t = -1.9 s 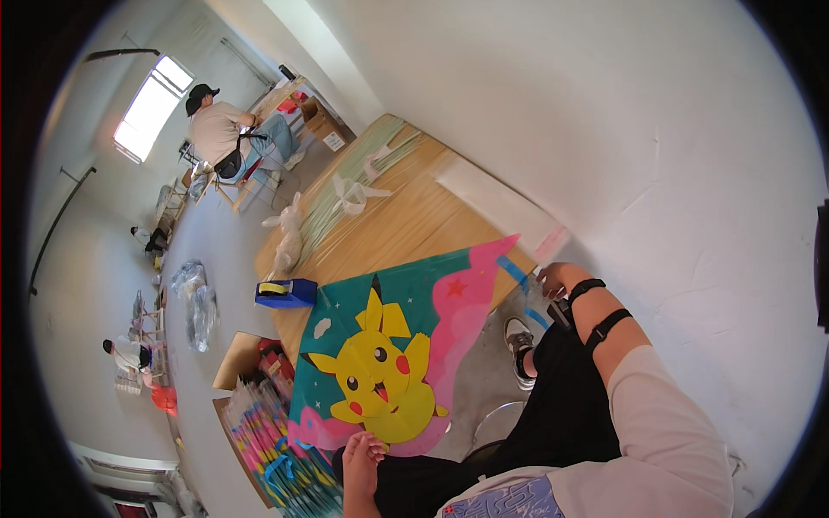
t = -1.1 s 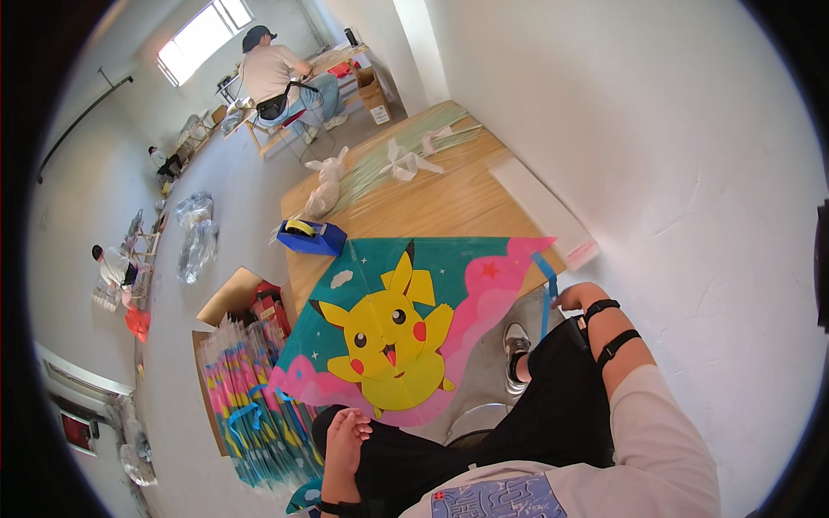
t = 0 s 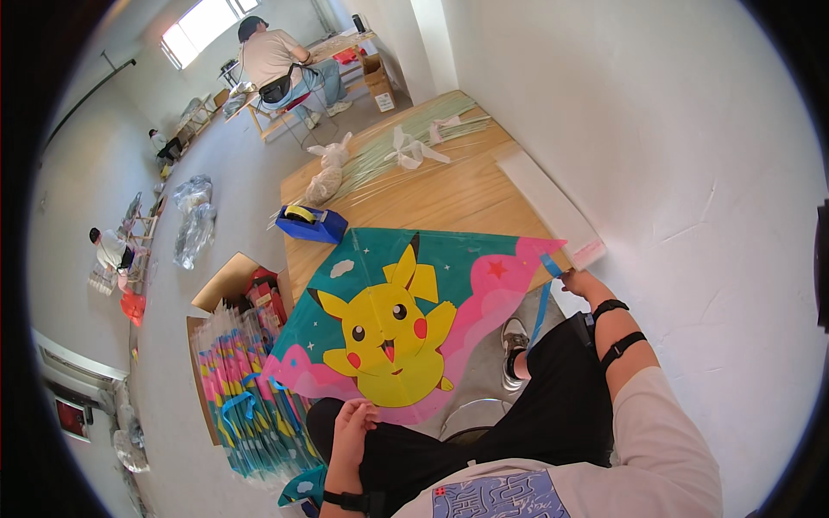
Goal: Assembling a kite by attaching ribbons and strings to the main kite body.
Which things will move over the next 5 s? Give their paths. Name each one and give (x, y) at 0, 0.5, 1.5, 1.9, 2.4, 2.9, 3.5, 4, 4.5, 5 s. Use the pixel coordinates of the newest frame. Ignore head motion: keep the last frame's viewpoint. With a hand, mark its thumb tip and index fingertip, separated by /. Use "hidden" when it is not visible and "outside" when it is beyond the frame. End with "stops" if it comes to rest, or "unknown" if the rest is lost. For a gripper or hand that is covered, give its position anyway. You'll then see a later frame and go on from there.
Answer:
left hand: (362, 405)/(369, 404) (397, 395)/(396, 376) (424, 366)/(415, 336) (413, 370)/(404, 341) (408, 388)/(398, 361) (416, 387)/(404, 360) (393, 377)/(381, 357) (385, 378)/(380, 358) stops
right hand: (562, 278)/(557, 266) (567, 276)/(570, 263) (570, 285)/(571, 277) (557, 299)/(545, 292) (533, 285)/(535, 257) (511, 297)/(514, 267) (480, 297)/(475, 283) unknown

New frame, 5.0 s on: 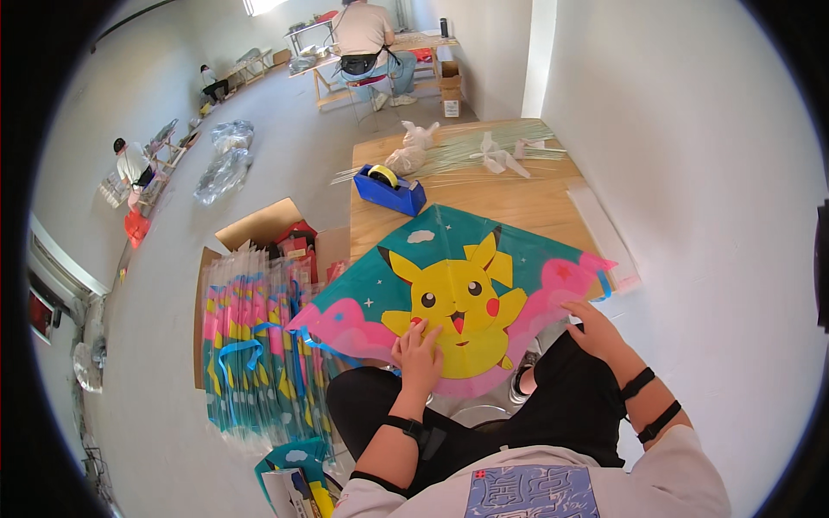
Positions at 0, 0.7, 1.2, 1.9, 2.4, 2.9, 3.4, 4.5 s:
Pikachu kite: (453, 293) (453, 294) (452, 293) (455, 294) (450, 299) (475, 290) (486, 259) (482, 261)
left hand: (436, 350)/(439, 329) (434, 339)/(431, 319) (449, 283)/(442, 256) (453, 287)/(441, 261) (455, 285)/(441, 260) (482, 294)/(477, 271) (492, 269)/(486, 241) (430, 301)/(413, 277)
right hand: (570, 329)/(563, 305) (567, 332)/(568, 302) (569, 320)/(569, 299) (583, 308)/(583, 299) (589, 279)/(597, 266) (621, 247)/(625, 244) (572, 295)/(567, 275) (558, 322)/(553, 300)

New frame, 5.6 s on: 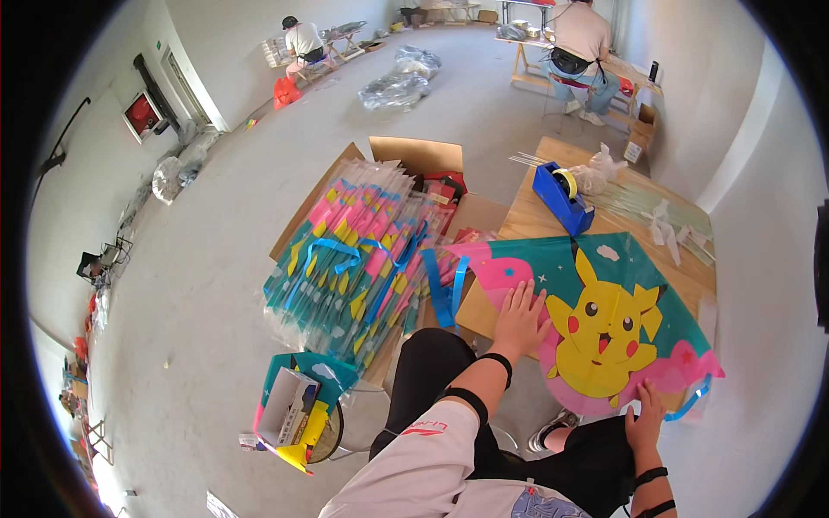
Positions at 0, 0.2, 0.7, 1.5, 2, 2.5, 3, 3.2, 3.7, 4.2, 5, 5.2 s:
long blue ribbon: (437, 287) (437, 287) (437, 287) (437, 287) (437, 287) (437, 287) (430, 283) (422, 281) (349, 220) (572, 459) (613, 483) (606, 473)
left hand: (548, 320)/(542, 287) (548, 320)/(541, 287) (545, 321)/(539, 288) (545, 319)/(538, 286) (409, 265)/(414, 258) (443, 330)/(447, 334) (446, 304)/(446, 310) (424, 278)/(424, 282) (374, 234)/(365, 237) (543, 466)/(543, 456) (564, 422)/(561, 420) (562, 415)/(561, 412)
right hand: (633, 412)/(643, 387) (633, 411)/(643, 387) (633, 410)/(642, 387) (634, 409)/(641, 387) (658, 405)/(669, 388) (674, 423)/(669, 420) (672, 419)/(666, 419) (671, 418)/(664, 418) (672, 412)/(661, 409) (599, 393)/(566, 391) (555, 451)/(540, 448) (564, 436)/(556, 430)

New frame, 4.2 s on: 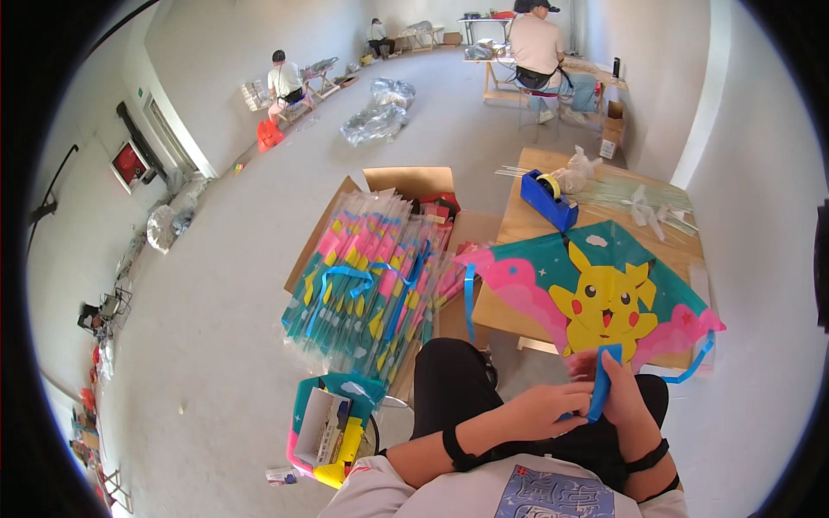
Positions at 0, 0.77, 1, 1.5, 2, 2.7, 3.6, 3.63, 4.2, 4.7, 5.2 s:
long blue ribbon: (602, 383) (631, 388) (623, 384) (617, 374) (608, 372) (626, 389) (603, 385) (603, 384) (617, 368) (674, 365) (657, 378)
long blue ribbon: hidden hidden hidden hidden hidden (389, 252) (399, 269) stops
left hand: (578, 424)/(575, 414) (587, 375)/(584, 375) (584, 370)/(582, 369) (572, 366)/(568, 353) (564, 378)/(566, 370) (323, 196)/(320, 203) (384, 313)/(388, 302) (384, 313)/(388, 302) (461, 301)/(466, 289) (569, 416)/(575, 404) (527, 378)/(529, 373)
right hand: (611, 348)/(582, 355) (585, 405)/(571, 407) (590, 393)/(582, 390) (588, 393)/(583, 390) (582, 396)/(581, 393) (620, 405)/(624, 404) (612, 414)/(615, 412) (611, 413)/(615, 411) (608, 388)/(610, 385) (717, 342)/(714, 330) (731, 381)/(725, 373)

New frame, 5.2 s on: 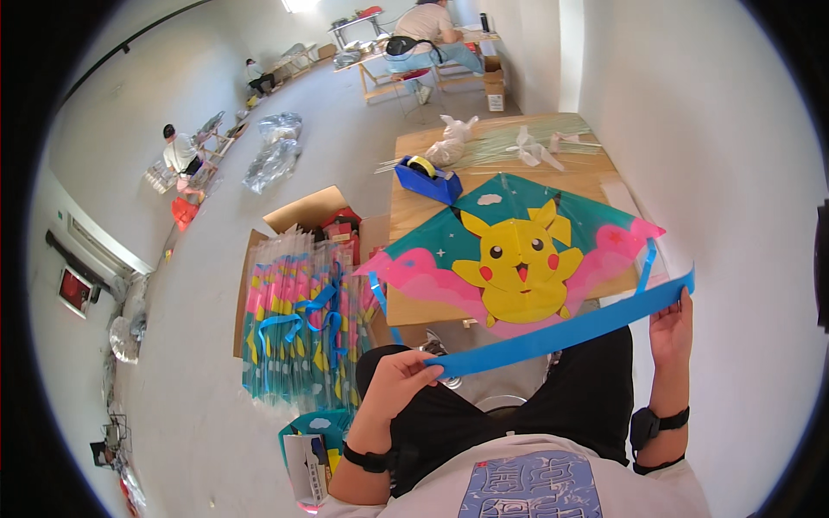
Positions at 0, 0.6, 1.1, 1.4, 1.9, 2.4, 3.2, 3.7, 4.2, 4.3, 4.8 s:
long blue ribbon: (560, 335) (512, 361) (497, 379) (503, 362) (661, 308) (610, 281) (507, 338) (513, 340) (530, 330) (534, 329) (524, 308)
left hand: (439, 369)/(442, 364) (408, 384)/(399, 382) (491, 387)/(463, 382) (490, 373)/(469, 374) (473, 390)/(460, 381) (579, 384)/(571, 319) (506, 335)/(503, 325) (504, 320)/(502, 318) (450, 252)/(455, 253) (432, 231)/(438, 234) (415, 185)/(428, 192)
right hand: (687, 289)/(677, 283) (637, 316)/(626, 327) (507, 392)/(494, 326) (523, 352)/(507, 333) (749, 208)/(739, 193) (606, 307)/(644, 236) (522, 350)/(524, 338) (518, 341)/(519, 338) (529, 325)/(532, 326) (532, 325)/(534, 324) (531, 316)/(530, 315)

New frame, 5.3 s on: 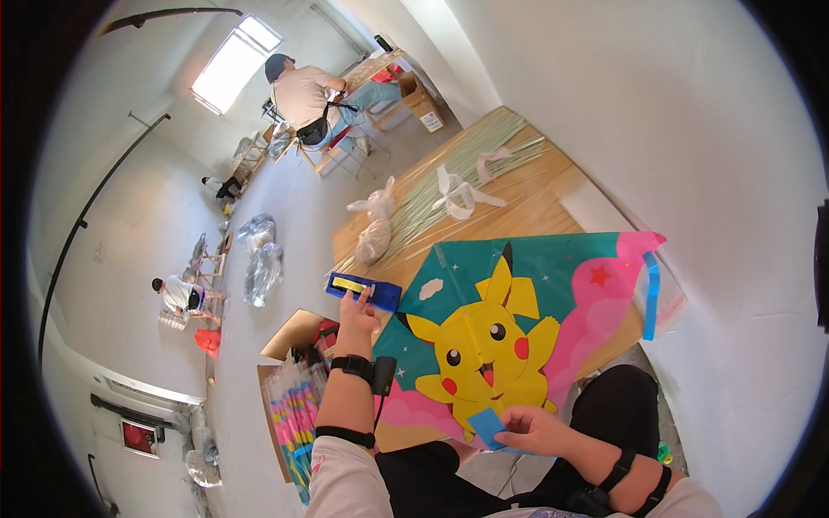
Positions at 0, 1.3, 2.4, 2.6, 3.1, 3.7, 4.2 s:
long blue ribbon: (490, 429) (490, 424) (490, 421) (502, 422) (499, 480) outside outside
piece of clear tape: hidden hidden hidden (397, 303) (433, 462) (399, 500) (419, 502)
left hand: (347, 290)/(364, 287) (329, 292)/(346, 285) (377, 293)/(383, 296) (386, 307)/(399, 308) (423, 481)/(462, 474) outside/(421, 510) (439, 510)/(421, 507)
right hand: (496, 439)/(500, 434) (495, 434)/(498, 430) (497, 433)/(496, 427) (505, 428)/(496, 416) (506, 485)/(484, 462) outside/(438, 510) outside/(446, 510)

